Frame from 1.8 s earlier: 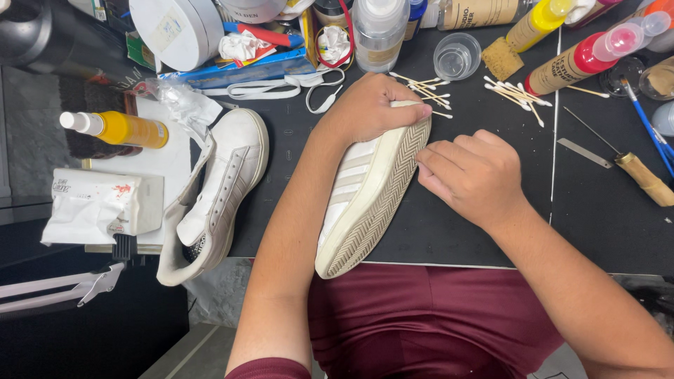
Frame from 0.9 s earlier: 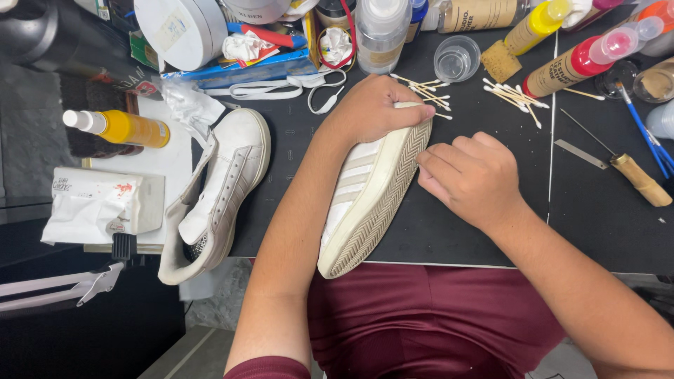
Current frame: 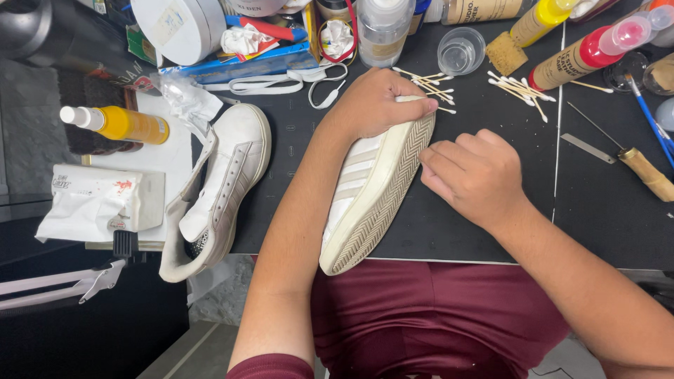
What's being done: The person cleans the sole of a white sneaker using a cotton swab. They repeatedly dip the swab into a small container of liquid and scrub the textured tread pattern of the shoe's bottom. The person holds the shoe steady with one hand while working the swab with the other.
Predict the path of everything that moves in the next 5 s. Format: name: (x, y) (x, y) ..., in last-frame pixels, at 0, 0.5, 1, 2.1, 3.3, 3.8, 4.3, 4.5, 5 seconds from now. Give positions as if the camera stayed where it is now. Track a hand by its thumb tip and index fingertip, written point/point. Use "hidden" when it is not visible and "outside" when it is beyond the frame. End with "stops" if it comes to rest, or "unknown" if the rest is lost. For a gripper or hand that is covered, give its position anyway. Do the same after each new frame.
white sneaker with beige stripes: (377, 189) (378, 190) (376, 188) (379, 188) (394, 174) (398, 178) (392, 173) (391, 171) (396, 171)
flat metal blade with white wrapping: hidden hidden (444, 165) (435, 157) (447, 150) (446, 148) (529, 140) (567, 156) (569, 160)
left hand: (433, 110)/(424, 111) (432, 111)/(420, 112) (433, 108)/(425, 109) (431, 110)/(425, 111) (396, 91)/(425, 84) (414, 88)/(425, 83) (380, 92)/(419, 83) (368, 95)/(412, 84) (375, 91)/(415, 80)
right hand: (422, 175)/(423, 156) (423, 164)/(427, 158) (426, 160)/(428, 152) (425, 159)/(428, 153) (430, 152)/(432, 139) (429, 146)/(434, 143) (499, 142)/(504, 136) (538, 154)/(541, 146) (517, 102)/(522, 91)

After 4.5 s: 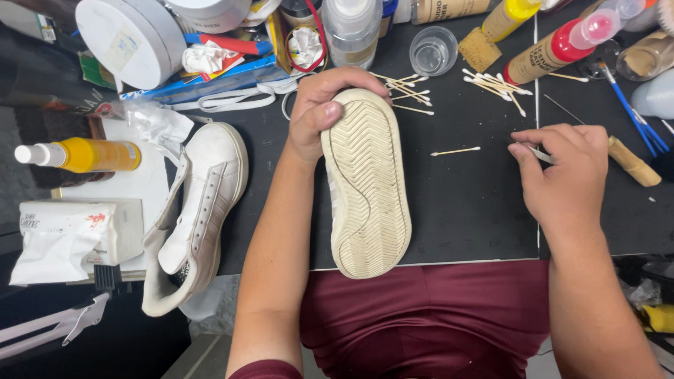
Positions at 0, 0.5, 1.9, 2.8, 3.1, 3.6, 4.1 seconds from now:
wooden cotton swab: (455, 152) (455, 152) (435, 137) (442, 57) (451, 70) (405, 165) (396, 168)
left hand: (334, 111)/(380, 93) (341, 106)/(382, 88) (339, 112)/(380, 93) (340, 112)/(382, 96) (344, 111)/(385, 99) (345, 107)/(384, 99) (348, 103)/(384, 99)
right hand: (512, 150)/(514, 141) (487, 100)/(491, 88) (443, 143)/(448, 140) (446, 60)/(451, 54) (463, 73)/(474, 67) (420, 174)/(430, 171) (395, 170)/(400, 163)

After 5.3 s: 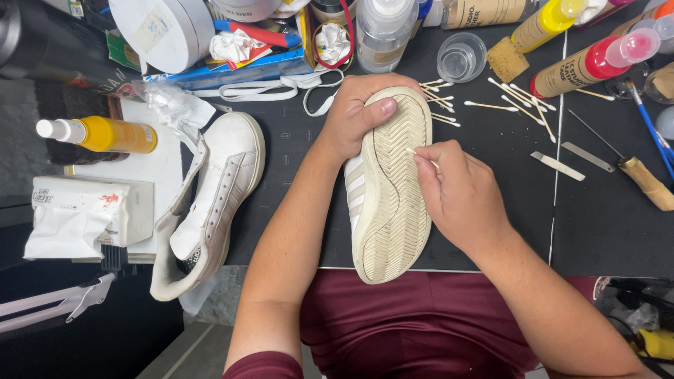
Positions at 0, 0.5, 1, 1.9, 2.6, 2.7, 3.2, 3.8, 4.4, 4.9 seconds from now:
wooden cotton swab: (428, 159) (432, 162) (479, 142) hidden hidden hidden hidden hidden hidden hidden
wooden cotton swab: (490, 106) (490, 106) (490, 106) (489, 100) (460, 69) (460, 69) (468, 71) (457, 153) (438, 163) (425, 159)
right hand: (417, 162)/(426, 154) (422, 166)/(433, 158) (467, 144)/(468, 135) (488, 104)/(494, 98) (494, 64)/(482, 53) (487, 76)/(485, 71) (474, 83)/(482, 80) (474, 163)/(483, 156) (441, 169)/(437, 158) (426, 169)/(428, 163)

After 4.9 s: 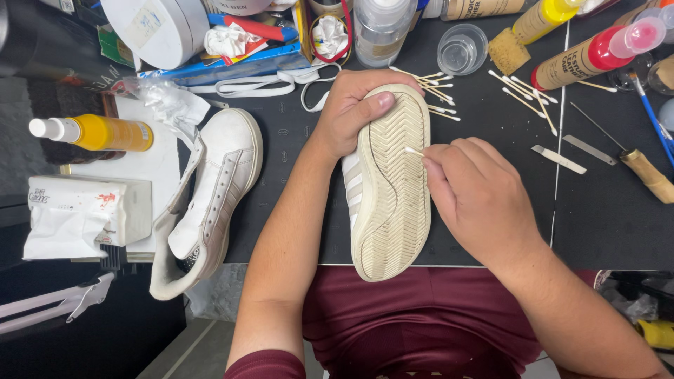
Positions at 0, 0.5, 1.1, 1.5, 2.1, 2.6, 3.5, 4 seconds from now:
wooden cotton swab: (423, 155) (430, 155) (444, 154) (425, 166) (470, 119) (473, 55) (441, 174) (433, 171)
left hand: (390, 97)/(417, 92) (386, 99)/(416, 92) (386, 100)/(416, 93) (376, 99)/(415, 95) (372, 101)/(416, 95) (377, 102)/(419, 94) (384, 99)/(418, 94) (384, 97)/(418, 91)
right hand: (425, 164)/(427, 158) (426, 161)/(425, 153) (439, 158)/(442, 148) (435, 179)/(436, 167) (463, 129)/(473, 119) (477, 64)/(480, 57) (437, 178)/(440, 168) (434, 179)/(436, 175)

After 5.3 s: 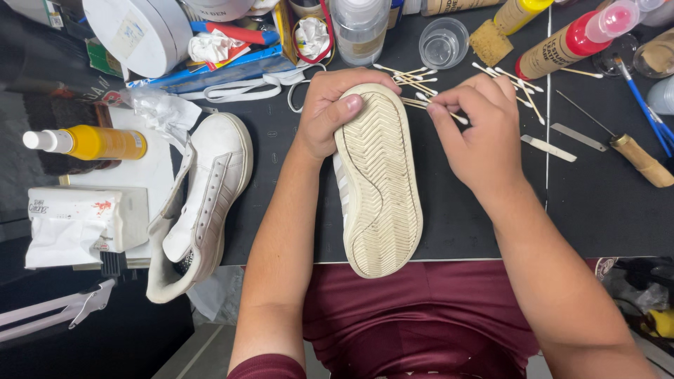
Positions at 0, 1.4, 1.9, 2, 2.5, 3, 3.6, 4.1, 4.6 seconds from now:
wooden cotton swab: hidden (506, 51) (465, 41) (465, 43) (439, 156) (422, 168) (421, 168) (409, 159) (409, 158)
left hand: (356, 99)/(394, 87) (351, 111)/(395, 90) (342, 113)/(384, 92) (343, 112)/(385, 91) (346, 112)/(385, 94) (351, 111)/(387, 93) (355, 108)/(389, 90) (363, 109)/(392, 90) (366, 106)/(391, 89)
right hand: (434, 107)/(438, 109) (499, 63)/(525, 17) (467, 43)/(467, 39) (466, 45)/(466, 41) (446, 162)/(450, 153) (415, 171)/(413, 161) (416, 175)/(423, 165) (405, 165)/(409, 154) (403, 162)/(406, 151)

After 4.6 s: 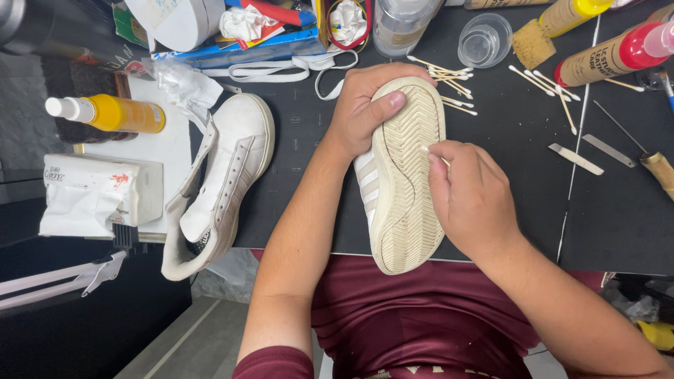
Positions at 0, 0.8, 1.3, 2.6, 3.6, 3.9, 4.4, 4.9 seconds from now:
wooden cotton swab: (439, 157) (446, 160) (446, 153) (413, 171) (467, 181) (454, 172) (497, 139) (495, 44)
left hand: (401, 97)/(427, 81) (405, 99)/(426, 79) (399, 99)/(427, 81) (404, 101)/(429, 85) (387, 105)/(424, 84) (389, 105)/(424, 84) (394, 99)/(426, 78) (400, 101)/(430, 79)
right hand: (431, 161)/(437, 150) (440, 167)/(445, 157) (434, 158)/(438, 148) (413, 182)/(416, 173) (454, 178)/(458, 171) (441, 172)/(445, 164) (484, 137)/(491, 133) (502, 47)/(510, 49)

